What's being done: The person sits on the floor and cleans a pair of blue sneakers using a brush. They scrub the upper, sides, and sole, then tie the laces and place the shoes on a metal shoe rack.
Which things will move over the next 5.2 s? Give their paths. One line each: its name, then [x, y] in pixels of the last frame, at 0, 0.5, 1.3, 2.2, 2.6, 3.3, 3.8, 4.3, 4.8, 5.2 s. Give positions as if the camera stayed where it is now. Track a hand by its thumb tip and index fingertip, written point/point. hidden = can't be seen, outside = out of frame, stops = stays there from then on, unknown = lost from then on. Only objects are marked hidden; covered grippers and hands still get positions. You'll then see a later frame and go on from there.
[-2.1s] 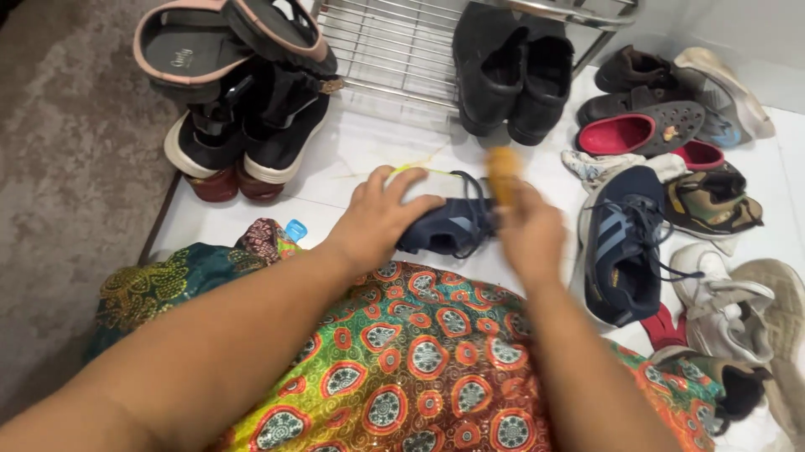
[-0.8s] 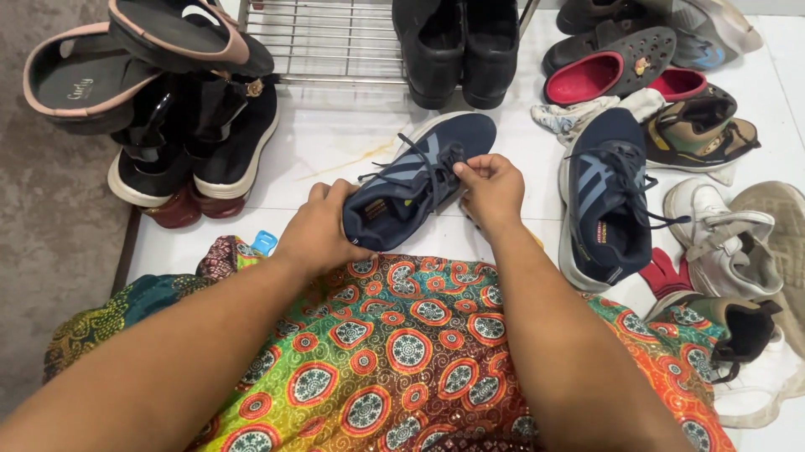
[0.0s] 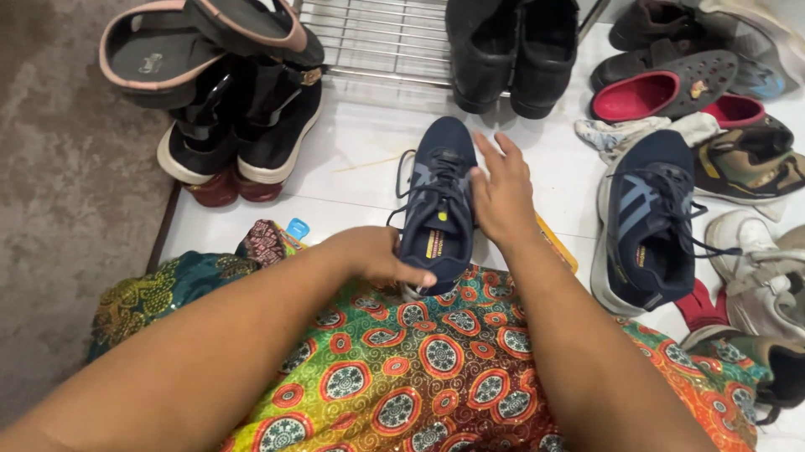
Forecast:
navy blue sneaker: [439, 201] [437, 204] [451, 208] [451, 208] [444, 208] [441, 208] [427, 237] [435, 222] [433, 206] [440, 202]
left hand: [427, 288]/[399, 264] [423, 214]/[408, 205] [384, 205]/[376, 210] [412, 199]/[405, 199] [404, 196]/[395, 195] [417, 215]/[409, 210] [441, 140]/[437, 184] [439, 189]/[453, 190] [425, 170]/[404, 177] [333, 163]/[314, 165]
right hand: [477, 179]/[471, 148] [449, 187]/[453, 183] [565, 187]/[553, 191] [509, 211]/[509, 216] [512, 211]/[516, 211] [484, 179]/[479, 183] [431, 212]/[427, 215] [452, 195]/[450, 185] [517, 152]/[493, 163] [586, 193]/[576, 188]

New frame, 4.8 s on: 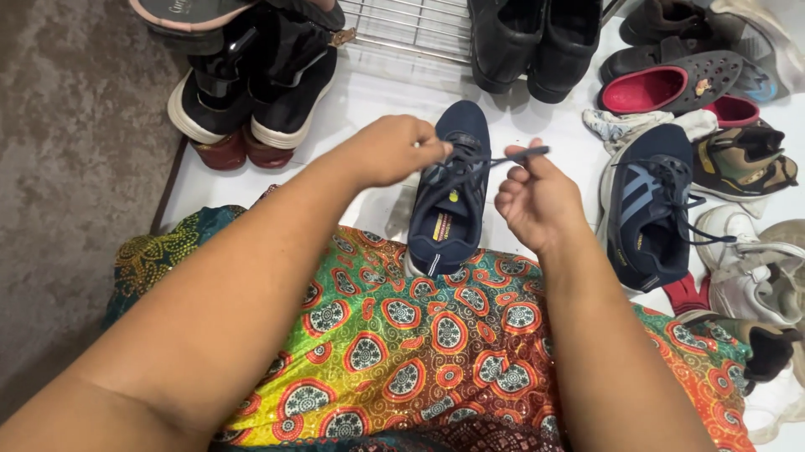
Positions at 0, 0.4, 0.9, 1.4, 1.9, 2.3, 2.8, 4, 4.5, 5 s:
navy blue sneaker: [450, 191] [452, 189] [455, 192] [458, 185] [455, 189] [456, 188] [454, 193] [455, 209] [454, 204] [451, 199]
left hand: [449, 152]/[424, 159] [347, 140]/[326, 140] [443, 194]/[444, 179] [420, 169]/[417, 169] [441, 198]/[443, 175] [436, 181]/[429, 177] [458, 150]/[451, 169] [456, 188]/[481, 171] [460, 179]/[463, 141] [454, 156]/[464, 143]
right hand: [538, 143]/[514, 153] [596, 191]/[587, 186] [477, 197]/[480, 188] [498, 202]/[500, 207] [469, 207]/[474, 188] [481, 205]/[486, 206] [509, 162]/[489, 177] [472, 173]/[465, 173] [481, 167]/[473, 148] [470, 174]/[473, 166]

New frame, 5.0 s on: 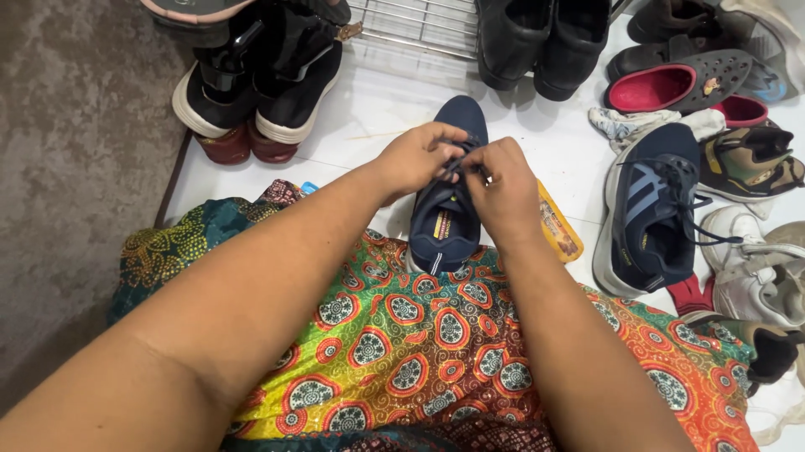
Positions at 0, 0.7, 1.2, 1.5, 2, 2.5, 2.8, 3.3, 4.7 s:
left hand: [452, 153]/[461, 139] [410, 168]/[410, 170] [435, 151]/[424, 157] [426, 141]/[426, 166] [416, 135]/[394, 156] [395, 131]/[389, 159] [438, 169]/[438, 132] [437, 133]/[440, 161] [440, 276]/[439, 224]
right hand: [468, 170]/[470, 162] [493, 191]/[506, 194] [506, 145]/[488, 165] [515, 148]/[502, 172] [526, 161]/[512, 182] [536, 167]/[509, 180] [461, 201]/[473, 178] [461, 188]/[474, 210] [626, 243]/[657, 231]

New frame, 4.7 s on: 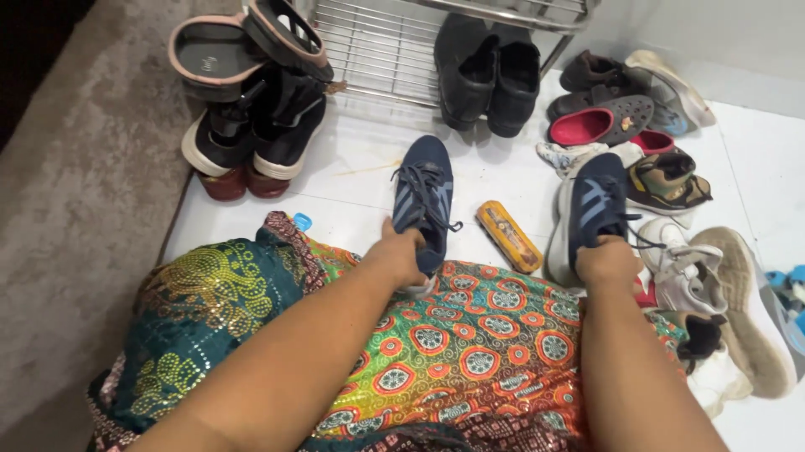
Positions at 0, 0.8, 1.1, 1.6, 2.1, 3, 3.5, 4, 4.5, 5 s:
navy blue sneaker: [424, 203] [480, 209] [470, 211] [465, 203] [475, 196] [461, 239] [470, 136] [443, 74] [428, 16] [410, 17]
navy blue sneaker: [594, 207] [413, 162] [394, 187] [393, 184] [401, 166] [396, 227] [383, 126] [378, 42] outside outside
left hand: [426, 286]/[422, 241] [378, 148]/[410, 173] [403, 226]/[389, 192] [405, 253]/[400, 225] [408, 198]/[376, 190] [403, 292]/[392, 241] [394, 219]/[371, 179] [395, 138]/[380, 104] [389, 93]/[378, 62] [387, 86]/[362, 26]
right hand: [578, 249]/[601, 238] [391, 237]/[404, 206] [423, 265]/[468, 215] [431, 247]/[449, 240] [490, 231]/[490, 241] [440, 289]/[467, 270] [454, 211]/[485, 179] [430, 127]/[456, 103] [407, 89]/[430, 62] [388, 80]/[428, 39]

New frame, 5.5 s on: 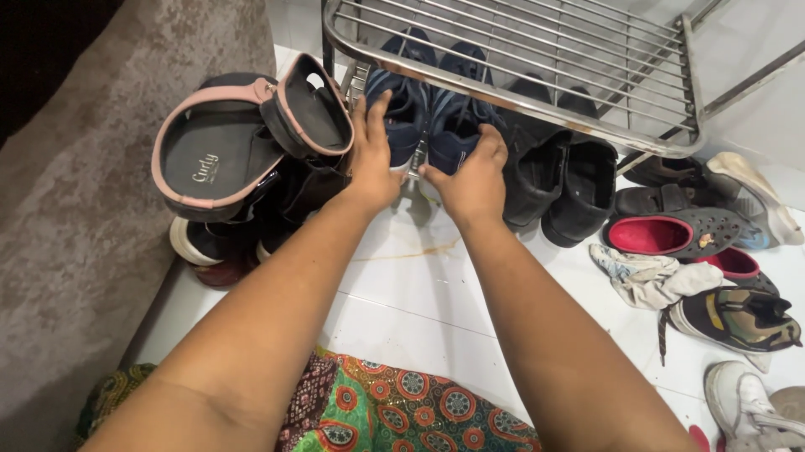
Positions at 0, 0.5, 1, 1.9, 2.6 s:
navy blue sneaker: [458, 107] [436, 114] [437, 112] [442, 102] [447, 105]
navy blue sneaker: [399, 94] [379, 92] [376, 93] [376, 93] [384, 94]
pair of black shoes: [560, 169] [560, 169] [560, 169] [552, 153] [533, 151]
left hand: [411, 178]/[386, 94] [388, 169]/[368, 111] [385, 174]/[377, 109] [420, 217]/[456, 148] [424, 226]/[457, 151]
right hand: [422, 171]/[490, 129] [412, 168]/[455, 133] [402, 181]/[472, 121] [507, 207]/[543, 193] [482, 199]/[545, 156]

